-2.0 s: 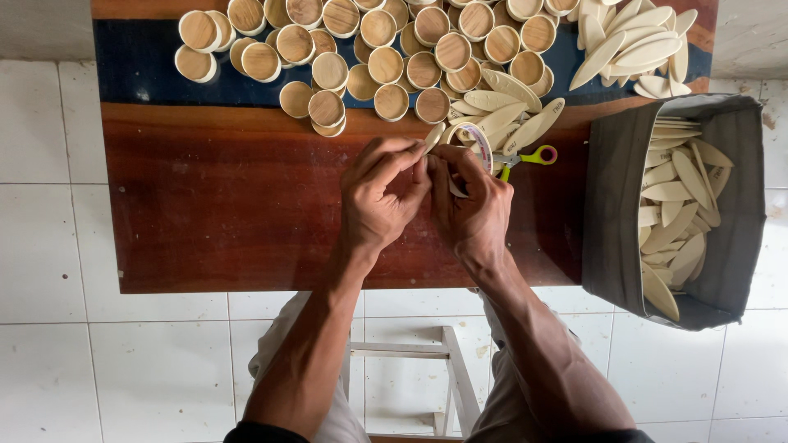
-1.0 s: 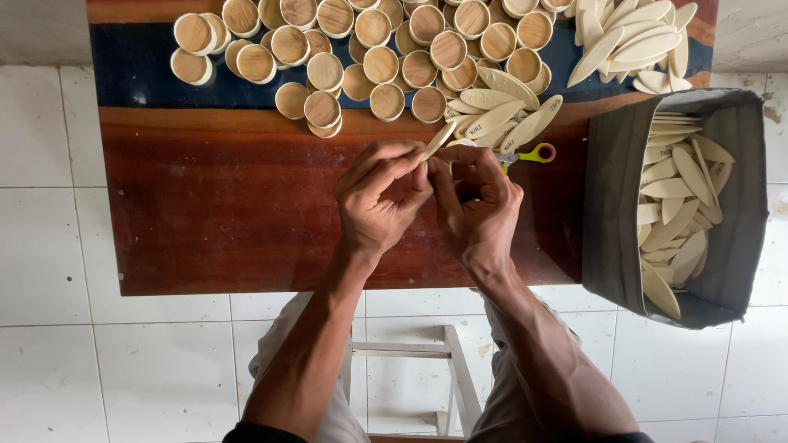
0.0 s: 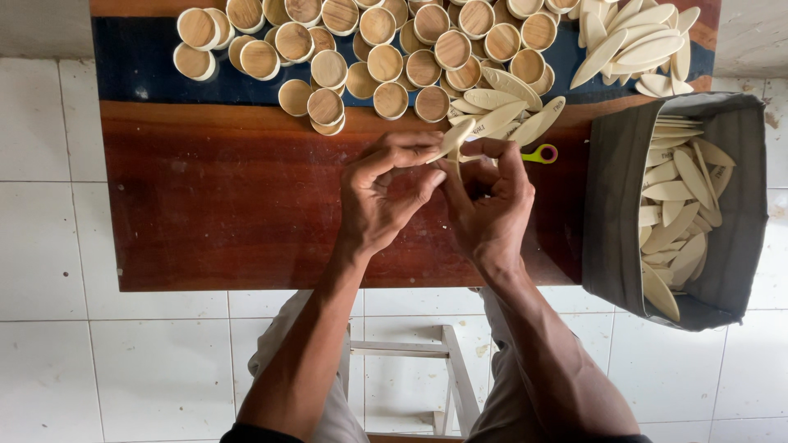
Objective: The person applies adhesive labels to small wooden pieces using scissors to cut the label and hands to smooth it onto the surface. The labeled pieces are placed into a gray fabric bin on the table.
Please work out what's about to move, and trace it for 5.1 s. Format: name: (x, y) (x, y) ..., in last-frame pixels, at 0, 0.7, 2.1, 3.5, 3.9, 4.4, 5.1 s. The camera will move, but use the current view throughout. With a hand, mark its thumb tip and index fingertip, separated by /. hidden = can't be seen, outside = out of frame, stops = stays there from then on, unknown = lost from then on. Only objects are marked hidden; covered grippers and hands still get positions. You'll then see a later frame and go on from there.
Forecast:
small wooden surfboard piece marked BALI: (449, 140) (441, 140) (445, 134) (445, 136) (446, 132) (440, 129) (464, 121)
roll of masking tape: (474, 167) (469, 163) (481, 151) (480, 153) (480, 151) (478, 150) (521, 129)
left hand: (444, 172)/(441, 148) (429, 157)/(429, 143) (432, 159)/(431, 156) (432, 165)/(427, 147) (436, 166)/(430, 145) (431, 158)/(428, 138) (447, 154)/(444, 139)
right hand: (441, 163)/(459, 152) (436, 166)/(451, 178) (441, 156)/(463, 187) (439, 154)/(461, 186) (438, 156)/(461, 186) (440, 155)/(458, 180) (469, 148)/(490, 168)

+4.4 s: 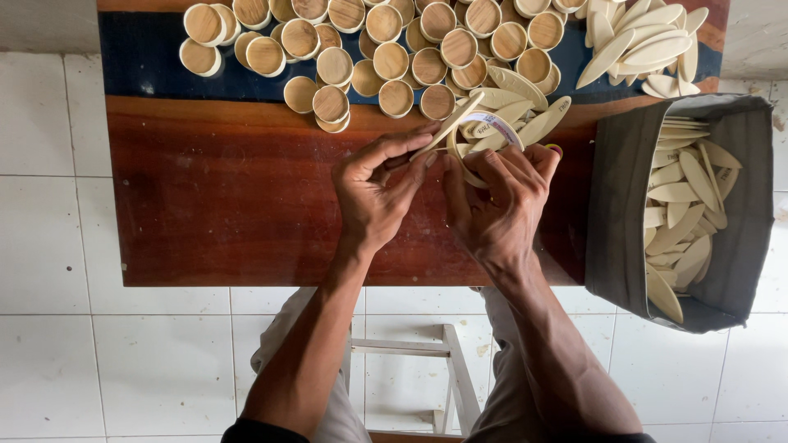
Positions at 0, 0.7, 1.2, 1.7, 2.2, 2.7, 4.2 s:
small wooden surfboard piece marked BALI: (447, 127) (472, 119) (543, 112) (550, 120) (546, 114) (555, 111) (591, 117)
roll of masking tape: (485, 148) (529, 127) (609, 133) (620, 137) (613, 132) (622, 129) (636, 142)
left hand: (438, 155)/(435, 136) (455, 151)/(452, 136) (507, 154)/(502, 137) (506, 176)/(504, 161) (502, 167)/(501, 160) (512, 174)/(512, 163) (525, 192)/(526, 181)
right hand: (447, 152)/(465, 178) (476, 145)/(497, 167) (519, 151)/(549, 175) (522, 160)/(559, 204) (522, 155)/(556, 202) (532, 158)/(566, 193) (558, 173)/(588, 209)

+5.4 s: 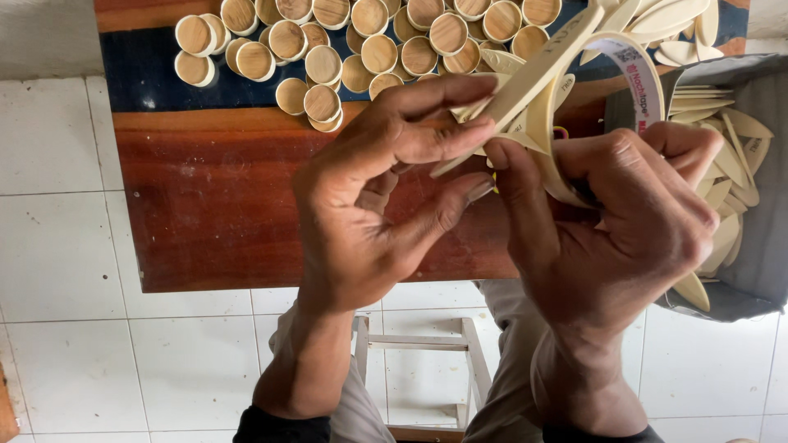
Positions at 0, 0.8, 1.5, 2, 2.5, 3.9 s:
small wooden surfboard piece marked BALI: (522, 89) (525, 76) (526, 85) (532, 84) (533, 85) (503, 80)
roll of masking tape: (596, 116) (597, 98) (593, 105) (594, 107) (595, 107) (560, 102)
left hand: (487, 179)/(485, 134) (478, 152)/(476, 133) (484, 158)/(477, 142) (482, 167)/(481, 145) (483, 162)/(481, 149) (465, 138)/(476, 97)
right hand: (488, 131)/(544, 188) (513, 129)/(554, 180) (512, 128)/(552, 193) (515, 130)/(554, 195) (515, 133)/(551, 198) (496, 141)/(508, 177)

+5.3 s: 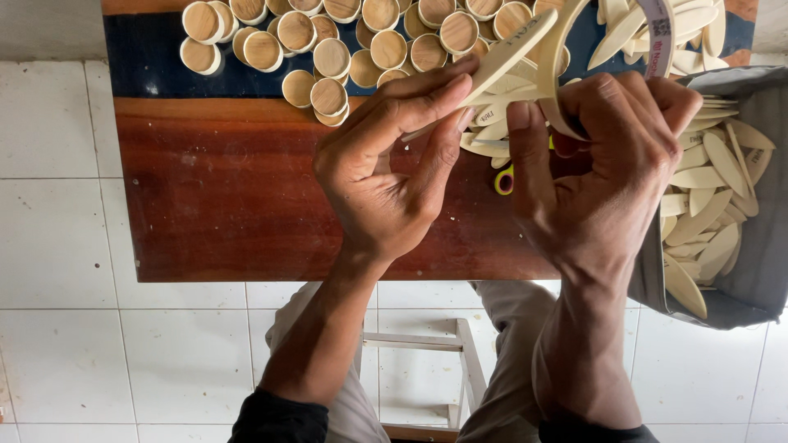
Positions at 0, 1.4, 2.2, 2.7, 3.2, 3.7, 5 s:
small wooden surfboard piece marked BALI: (489, 71) (507, 90) (504, 91) (503, 91) (503, 92) (503, 91) (442, 129)
roll of masking tape: (606, 59) (633, 53) (630, 53) (629, 52) (630, 53) (628, 54) (497, 139)
left hand: (463, 110)/(465, 88) (479, 124)/(486, 105) (475, 125)/(485, 104) (473, 122)/(483, 102) (473, 122)/(483, 102) (476, 122)/(481, 101) (457, 148)/(455, 118)
right hand: (517, 104)/(562, 154) (528, 94)/(586, 144) (526, 101)/(577, 138) (524, 99)/(575, 140) (524, 102)/(576, 140) (524, 102)/(574, 137) (464, 118)/(469, 108)

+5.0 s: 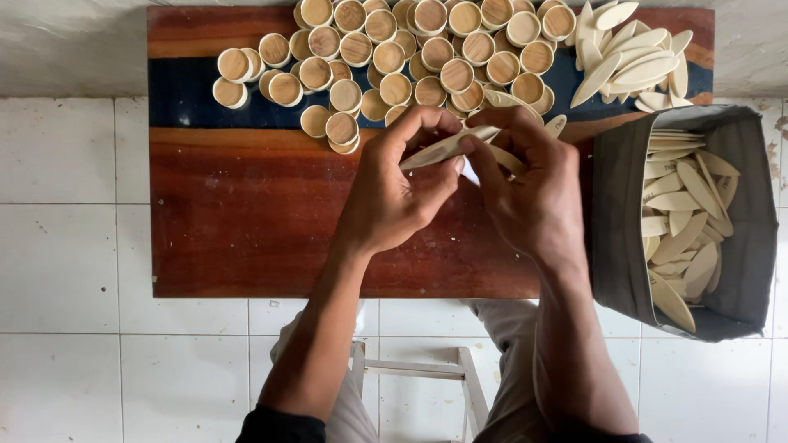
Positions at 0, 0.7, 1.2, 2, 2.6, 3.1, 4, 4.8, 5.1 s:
small wooden surfboard piece marked BALI: (448, 148) (432, 176) (421, 159) (433, 152) (428, 153) (426, 155) (419, 159) (411, 159) (409, 159)
roll of masking tape: (495, 158) (470, 181) (463, 160) (476, 135) (473, 136) (470, 138) (462, 142) (455, 146) (453, 147)
left hand: (461, 162)/(460, 138) (429, 179)/(446, 179) (422, 163)/(433, 155) (429, 160)/(436, 156) (433, 159)/(434, 156) (433, 158)/(434, 156) (425, 156)/(425, 167) (425, 154)/(413, 169) (425, 156)/(413, 168)
right hand: (467, 140)/(471, 132) (442, 180)/(451, 150) (442, 161)/(451, 169) (441, 149)/(461, 161) (441, 149)/(459, 162) (438, 149)/(456, 163) (436, 153)/(452, 168) (434, 162)/(443, 174) (442, 168)/(441, 174)

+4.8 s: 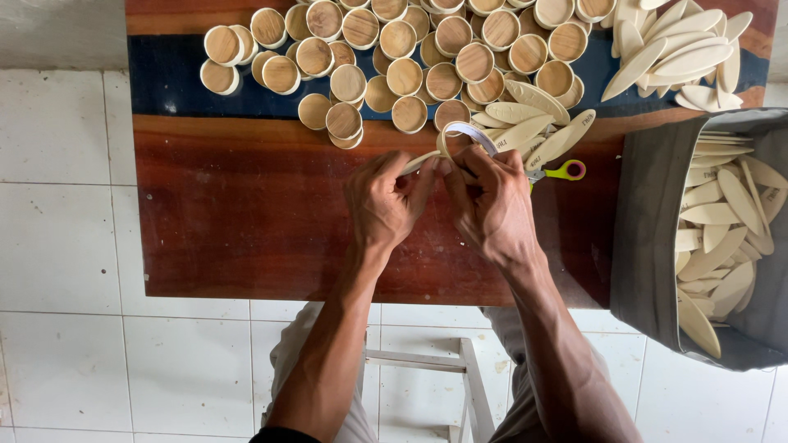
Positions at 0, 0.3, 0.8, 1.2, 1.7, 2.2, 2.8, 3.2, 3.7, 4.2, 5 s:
small wooden surfboard piece marked BALI: (417, 162) (416, 162) (412, 163) (412, 166) (435, 158) (430, 187) (429, 185) (434, 187) (433, 171) stops
roll of masking tape: (468, 150) (465, 150) (462, 150) (461, 150) (483, 139) (471, 138) (468, 137) (467, 137) (469, 139) (472, 156) (465, 161)
left hand: (434, 158)/(420, 173) (433, 160)/(420, 172) (424, 159)/(417, 174) (430, 160)/(419, 174) (433, 157)/(450, 145) (438, 171)/(441, 169) (431, 164)/(437, 160) (431, 169)/(442, 176) (430, 163)/(441, 167) (425, 161)/(437, 152) (424, 161)/(438, 149)
right hand: (443, 167)/(453, 180) (452, 173)/(451, 179) (447, 174)/(448, 179) (444, 171)/(449, 183) (450, 155)/(457, 171) (440, 169)/(450, 176) (440, 166)/(450, 175) (439, 167)/(449, 176) (434, 162)/(451, 173) (431, 156)/(467, 187) (444, 152)/(468, 195)

